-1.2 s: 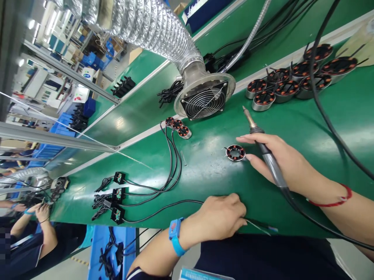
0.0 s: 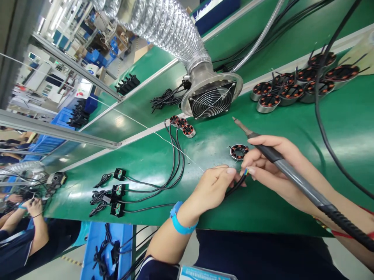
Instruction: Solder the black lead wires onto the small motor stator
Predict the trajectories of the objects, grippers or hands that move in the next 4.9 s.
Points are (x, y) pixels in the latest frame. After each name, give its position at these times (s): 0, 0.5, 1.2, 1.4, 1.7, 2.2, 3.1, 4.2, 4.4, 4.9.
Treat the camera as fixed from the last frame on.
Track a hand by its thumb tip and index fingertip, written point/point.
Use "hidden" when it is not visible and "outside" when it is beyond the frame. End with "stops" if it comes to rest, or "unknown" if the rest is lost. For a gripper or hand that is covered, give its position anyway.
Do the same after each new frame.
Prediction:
soldering iron: (282, 164) (277, 170) (287, 164) (285, 167) (280, 169) (278, 168) (277, 166) (253, 143) (249, 145) (245, 146)
black lead cable with control box: (161, 206) (160, 206) (165, 203) (167, 200) (168, 198) (169, 198) (169, 198) (165, 201) (164, 202) (162, 204)
left hand: (237, 165)/(244, 190) (246, 169)/(241, 180) (225, 152)/(226, 154) (224, 152)/(226, 153) (225, 152)/(226, 153) (223, 152)/(225, 153) (224, 151)/(225, 152) (224, 149)/(224, 153) (223, 150)/(224, 152) (223, 153)/(224, 154)
right hand: (245, 166)/(249, 144) (247, 169)/(248, 156) (265, 157)/(259, 150) (265, 163)/(259, 162) (262, 164)/(256, 163) (261, 164)/(255, 161) (258, 162)/(249, 154) (236, 148)/(232, 129) (232, 152)/(227, 135) (232, 151)/(224, 136)

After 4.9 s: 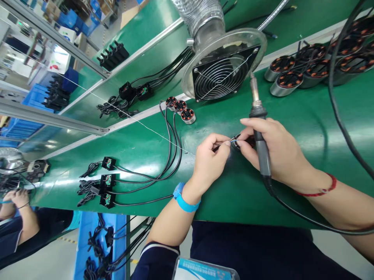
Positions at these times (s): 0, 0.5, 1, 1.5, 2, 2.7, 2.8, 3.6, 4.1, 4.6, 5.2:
soldering iron: (260, 134) (249, 136) (265, 136) (263, 140) (258, 141) (311, 168) (310, 176) (304, 179) (303, 157) (257, 142) (260, 142)
black lead cable with control box: (157, 201) (156, 202) (156, 203) (156, 204) (153, 209) (159, 205) (160, 205) (161, 204) (161, 204) (159, 204) (157, 205)
left hand: (229, 142)/(230, 144) (226, 142)/(225, 147) (232, 138)/(225, 144) (237, 141)/(231, 145) (227, 141)/(224, 146) (229, 146)/(228, 151) (229, 145)/(228, 151) (231, 143)/(229, 150) (230, 144)/(229, 149) (230, 143)/(229, 149) (229, 142)/(228, 145)
right hand: (240, 140)/(234, 122) (235, 142)/(227, 135) (239, 141)/(243, 118) (236, 142)/(238, 122) (238, 142)/(232, 124) (278, 165)/(280, 157) (280, 169)/(275, 165) (272, 169)/(268, 170) (274, 156)/(268, 136) (239, 143)/(228, 126) (238, 143)/(236, 124)

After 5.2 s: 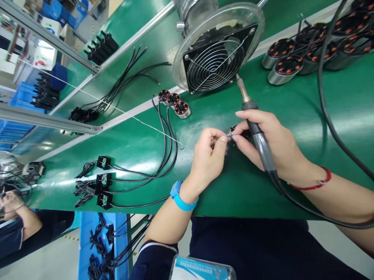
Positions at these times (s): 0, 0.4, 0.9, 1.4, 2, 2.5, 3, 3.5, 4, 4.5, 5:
soldering iron: (257, 134) (259, 134) (254, 130) (304, 155) (298, 172) (300, 167) (276, 151) (259, 139) (251, 144) (258, 141) (251, 137)
left hand: (225, 136)/(224, 138) (226, 139)/(231, 142) (221, 138)/(225, 142) (223, 139)/(228, 143) (224, 140)/(228, 142) (224, 139)/(228, 141) (225, 139)/(228, 141) (225, 137)/(226, 137) (230, 135)/(224, 134) (229, 135)/(223, 133) (222, 136)/(221, 139)
right hand: (234, 136)/(231, 116) (233, 136)/(230, 116) (237, 132)/(228, 116) (272, 151)/(275, 136) (266, 163)/(264, 162) (269, 162)/(268, 155) unknown

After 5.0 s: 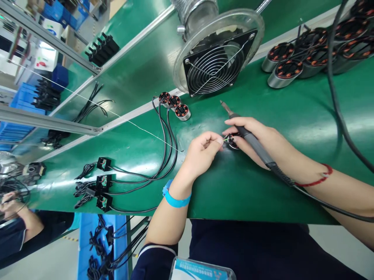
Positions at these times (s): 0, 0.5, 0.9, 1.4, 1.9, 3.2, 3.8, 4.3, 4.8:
soldering iron: (251, 140) (258, 143) (261, 138) (262, 141) (248, 147) (246, 141) (243, 140) (271, 135) (273, 131)
small motor stator: (234, 142) (241, 151) (241, 151) (241, 151) (236, 150) (226, 148) (226, 145) (163, 100) (169, 107)
black lead cable with control box: (149, 210) (149, 210) (148, 211) (146, 214) (146, 213) (143, 215) (140, 220) (123, 220) (160, 187)
left hand: (222, 139)/(221, 142) (229, 138)/(223, 144) (226, 137)/(221, 143) (226, 139)/(221, 144) (225, 140)/(220, 145) (217, 137)/(213, 142) (221, 140)/(218, 145) (176, 118)/(160, 94) (172, 117)/(173, 100)
right hand: (235, 136)/(227, 121) (236, 140)/(227, 127) (237, 137)/(230, 119) (234, 141)/(231, 126) (233, 143)/(220, 136) (225, 141)/(223, 125) (227, 136)/(223, 122) (245, 132)/(240, 115) (247, 127)/(240, 115)

